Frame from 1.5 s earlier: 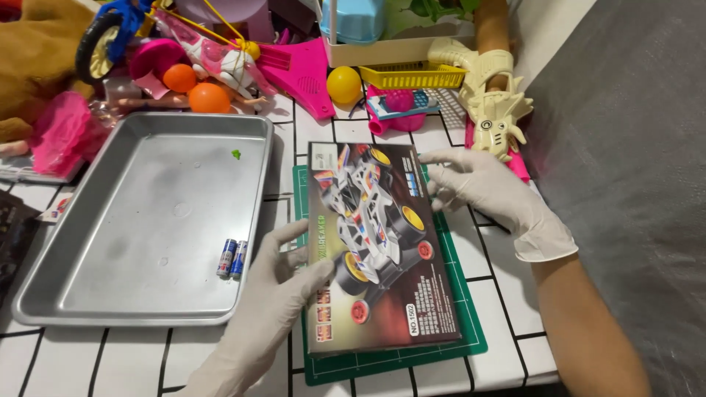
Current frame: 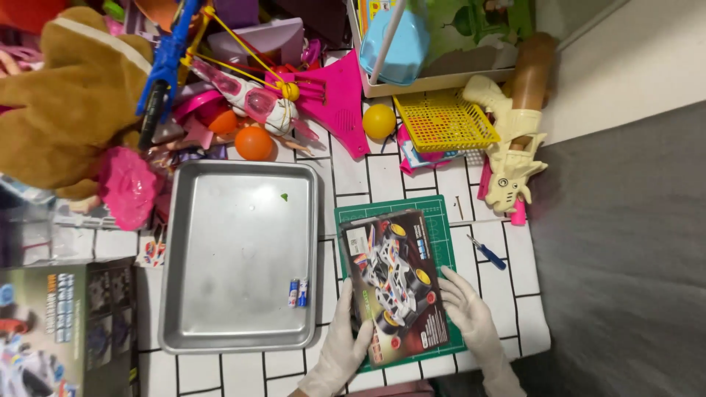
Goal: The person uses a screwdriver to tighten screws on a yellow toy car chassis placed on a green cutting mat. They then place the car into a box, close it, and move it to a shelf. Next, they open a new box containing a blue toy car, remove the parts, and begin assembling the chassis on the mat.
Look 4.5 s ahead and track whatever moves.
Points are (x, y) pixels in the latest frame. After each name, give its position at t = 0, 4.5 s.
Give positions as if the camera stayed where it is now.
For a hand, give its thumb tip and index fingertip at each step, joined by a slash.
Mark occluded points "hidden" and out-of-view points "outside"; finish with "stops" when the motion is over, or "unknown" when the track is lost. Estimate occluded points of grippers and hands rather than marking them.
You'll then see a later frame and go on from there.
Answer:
dark toy car box with yellow-wheeled car picture: (394, 287) outside
right hand: (444, 302)/(442, 269) outside

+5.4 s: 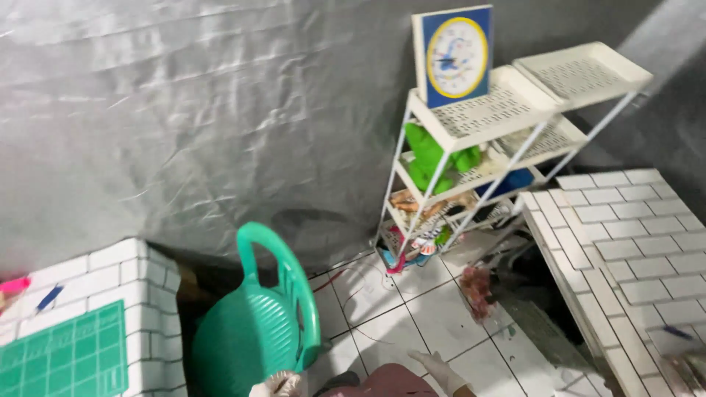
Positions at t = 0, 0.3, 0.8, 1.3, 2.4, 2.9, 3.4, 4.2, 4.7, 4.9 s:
Mars Adventurer box lid: hidden hidden outside outside outside outside outside (33, 372) (41, 364) (39, 364)
left hand: (287, 376)/(295, 375) outside outside outside outside outside outside outside outside outside
right hand: (407, 349)/(436, 352) (376, 339)/(386, 329) unknown

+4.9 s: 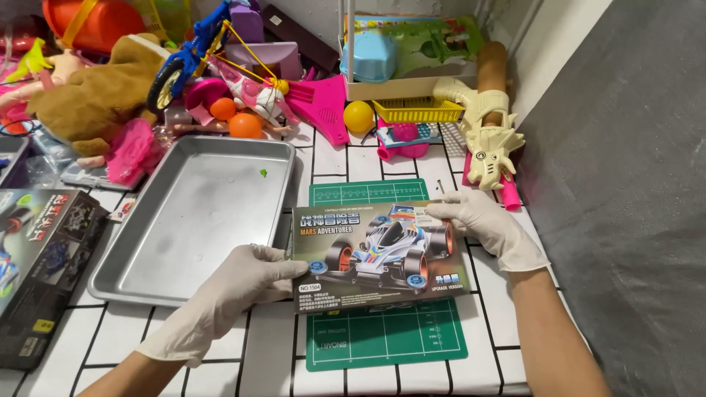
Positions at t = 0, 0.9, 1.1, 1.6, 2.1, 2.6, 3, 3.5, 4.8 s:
Mars Adventurer box lid: (378, 253) (359, 227) (400, 143) (420, 28) (412, 59) stops
white cardboard box base: hidden (314, 295) (314, 295) (358, 254) (358, 256) (373, 256) (357, 233) (250, 214) (193, 193)
black toy car chassis: hidden hidden (309, 263) (344, 267) (331, 272) (342, 275) (321, 257) (222, 240) (232, 234)
blue toy car body shell: hidden hidden (355, 247) (375, 256) (375, 255) (391, 262) (383, 245) (287, 211) (253, 173)
colorful sticker sheet: hidden hidden (378, 263) (397, 271) (394, 264) (413, 275) (405, 262) (307, 217) hidden
small silver motor: hidden hidden (309, 238) (334, 245) (333, 244) (344, 247) (329, 223) (228, 208) hidden
left hand: (308, 266)/(303, 273) (273, 219)/(274, 192) (262, 232)/(251, 182) (318, 275)/(322, 254) (296, 256)/(266, 269) (307, 266)/(291, 279) (272, 247)/(269, 233) (172, 251)/(188, 223) (167, 264)/(147, 238)
right hand: (423, 211)/(415, 210) (464, 214)/(445, 193) (521, 187)/(522, 143) (477, 92)/(486, 47) (428, 171)/(427, 163) (435, 227)/(422, 229) (437, 210)/(435, 205) (401, 219)/(391, 207) (389, 240)/(380, 226)

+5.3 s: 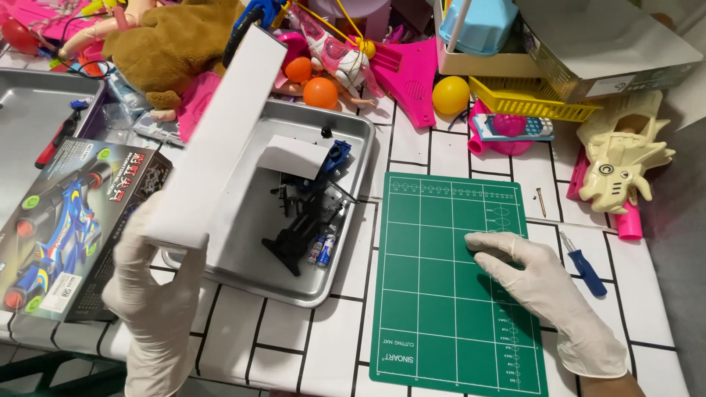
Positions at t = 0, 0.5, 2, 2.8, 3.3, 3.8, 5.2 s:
white cardboard box base: (218, 138) (302, 179) (627, 27) (627, 40) stops
black toy car chassis: (303, 232) (303, 232) (303, 232) (314, 215) (360, 221) (449, 275) (444, 256)
colorful sticker sheet: (292, 157) hidden (263, 138) (254, 174) stops
left hand: (194, 234)/(146, 207) (237, 235)/(224, 186) (244, 144)/(244, 112) (311, 244)/(304, 195) (323, 220)/(346, 212) (435, 248)/(449, 245) (423, 305)/(428, 256)
right hand: (479, 261)/(467, 241) (476, 261)/(489, 215) (665, 98)/(677, 73) (593, 192)/(598, 184) (543, 219)/(543, 201) (477, 267)/(468, 250) (468, 269)/(459, 260)

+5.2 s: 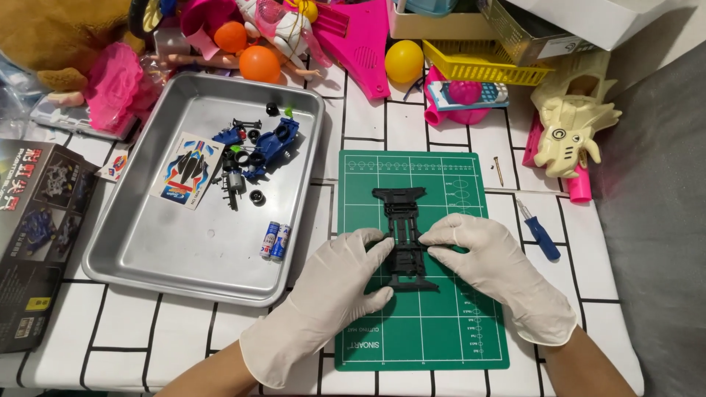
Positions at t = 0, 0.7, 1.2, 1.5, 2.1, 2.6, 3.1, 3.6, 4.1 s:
tiny white pinion gear: hidden hidden hidden hidden hidden (413, 248) (420, 252) (422, 242) (426, 240)
left hand: (387, 290)/(388, 240) (337, 231)/(337, 205) (247, 170)/(245, 166) (254, 171)/(245, 172) (266, 173)/(268, 159) (406, 248)/(404, 238) (415, 259)/(418, 251) (270, 170)/(264, 172) (235, 187)/(225, 167)
right hand: (430, 250)/(420, 241) (430, 249)/(423, 237) (434, 236)/(427, 221) (433, 235)/(425, 220) (436, 233)/(429, 216) (424, 256)/(429, 236) (426, 251)/(420, 252) (435, 246)/(426, 241) (438, 242)/(431, 239)

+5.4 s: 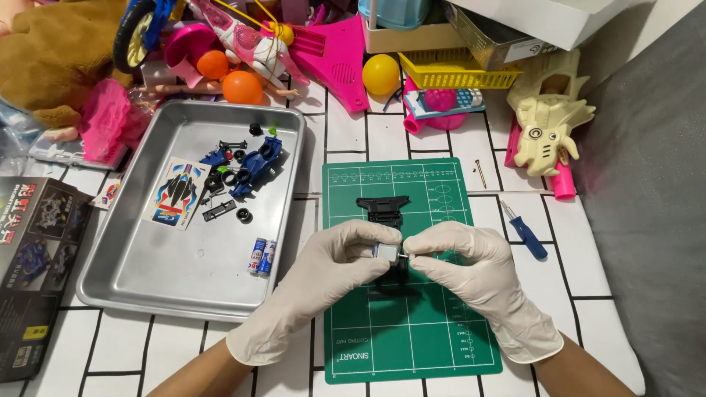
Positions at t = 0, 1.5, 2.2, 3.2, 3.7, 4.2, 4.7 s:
small silver motor: (387, 254) (381, 257) (382, 263) (387, 290) stops
tiny white pinion gear: (407, 256) hidden hidden (404, 312) (402, 313) (400, 313) hidden
left hand: (390, 265)/(394, 238) (399, 269)/(401, 246) (399, 279)/(397, 249) (398, 309)/(392, 215) (396, 310)/(401, 230) (395, 312)/(409, 247) (395, 312)/(413, 256)
right hand: (410, 260)/(407, 245) (398, 276)/(398, 265) (400, 287)/(403, 275) (400, 320)/(379, 265) (399, 324)/(394, 295) (397, 326)/(401, 302) (397, 325)/(398, 306)

